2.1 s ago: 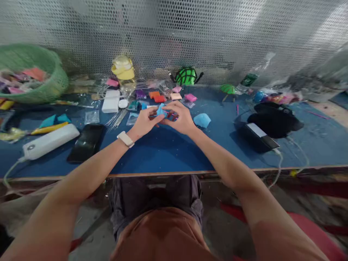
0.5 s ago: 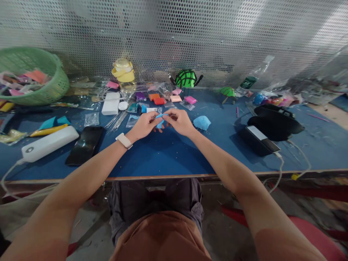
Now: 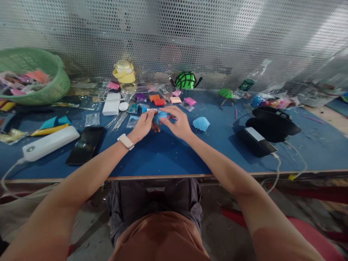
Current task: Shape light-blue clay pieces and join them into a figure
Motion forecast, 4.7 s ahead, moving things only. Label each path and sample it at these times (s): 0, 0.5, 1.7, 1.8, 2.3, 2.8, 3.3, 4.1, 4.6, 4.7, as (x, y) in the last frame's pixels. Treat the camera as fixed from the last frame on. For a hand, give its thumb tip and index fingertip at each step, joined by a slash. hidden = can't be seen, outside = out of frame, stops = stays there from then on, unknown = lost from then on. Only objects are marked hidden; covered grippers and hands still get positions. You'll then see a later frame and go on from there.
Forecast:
left hand: (156, 106)/(159, 116) (163, 117)/(160, 114) (163, 116)/(164, 112) (163, 115)/(164, 115) (164, 115)/(166, 115) (165, 116)/(164, 114) (160, 116)/(166, 115) (161, 116)/(160, 113) (161, 128)/(165, 112) (160, 130)/(167, 111)
right hand: (159, 118)/(158, 111) (159, 127)/(154, 108) (159, 116)/(161, 116) (163, 111)/(165, 111) (160, 117)/(161, 108) (160, 122)/(158, 110) (159, 120)/(151, 110) (172, 104)/(172, 106) (155, 121)/(165, 117) (157, 120)/(165, 115)

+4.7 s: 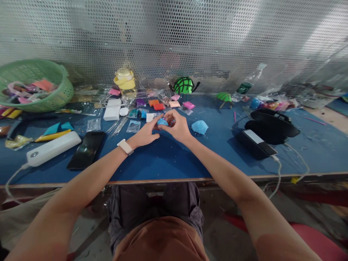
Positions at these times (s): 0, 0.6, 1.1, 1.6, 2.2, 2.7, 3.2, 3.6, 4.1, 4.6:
left hand: (160, 134)/(166, 116) (164, 124)/(161, 126) (162, 118)/(160, 123) (165, 124)/(156, 120) (164, 124)/(160, 122) (164, 124)/(159, 123) (161, 128)/(162, 116) (162, 124)/(163, 113) (163, 122)/(160, 119) (162, 119)/(157, 117)
right hand: (156, 125)/(164, 119) (161, 127)/(158, 122) (167, 112)/(168, 110) (161, 122)/(158, 124) (158, 123)/(159, 121) (164, 115)/(167, 114) (158, 122)/(160, 120) (158, 122)/(159, 119) (165, 113)/(170, 116) (156, 128)/(158, 118)

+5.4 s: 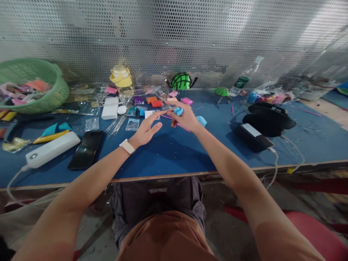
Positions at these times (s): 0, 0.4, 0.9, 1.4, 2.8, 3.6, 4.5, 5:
small light-blue clay piece: (178, 111) (192, 110) (207, 109) (205, 114) (191, 117) (180, 121) (177, 136) (178, 155)
light-blue clay body with wire legs: (201, 121) (201, 121) (201, 121) (201, 121) (170, 132) (167, 136) (162, 140) (158, 169)
left hand: (161, 123)/(168, 113) (168, 132)/(169, 132) (166, 131)/(167, 132) (165, 130)/(166, 132) (178, 139)/(171, 128) (170, 126)/(168, 130) (165, 134)/(163, 140) (167, 142)/(167, 144)
right hand: (163, 112)/(163, 106) (213, 95)/(210, 113) (203, 112)/(202, 106) (202, 117)/(201, 113) (193, 114)/(189, 119) (173, 125)/(175, 126) (166, 141)/(167, 139) (165, 166)/(163, 162)

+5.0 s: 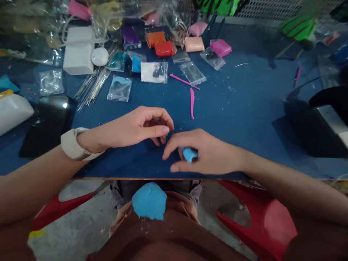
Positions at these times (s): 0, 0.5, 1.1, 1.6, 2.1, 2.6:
small light-blue clay piece: (189, 154) (187, 188) (212, 236) (211, 134) (216, 92) (200, 111)
light-blue clay body with wire legs: (150, 201) (148, 213) (147, 227) (168, 104) (180, 73) (168, 130)
left hand: (173, 130)/(173, 131) (150, 169)/(155, 169) outside/(154, 243) unknown
right hand: (166, 172)/(163, 162) (177, 195)/(172, 187) outside/(178, 252) (168, 161)/(169, 118) (193, 76)/(197, 92) (173, 115)/(183, 126)

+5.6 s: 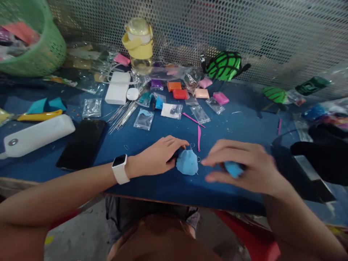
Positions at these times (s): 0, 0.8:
small light-blue clay piece: (234, 169) (203, 154)
light-blue clay body with wire legs: (187, 162) (183, 150)
left hand: (173, 155)/(187, 146) (168, 148)/(179, 138)
right hand: (203, 172)/(201, 162) (187, 161)/(183, 142)

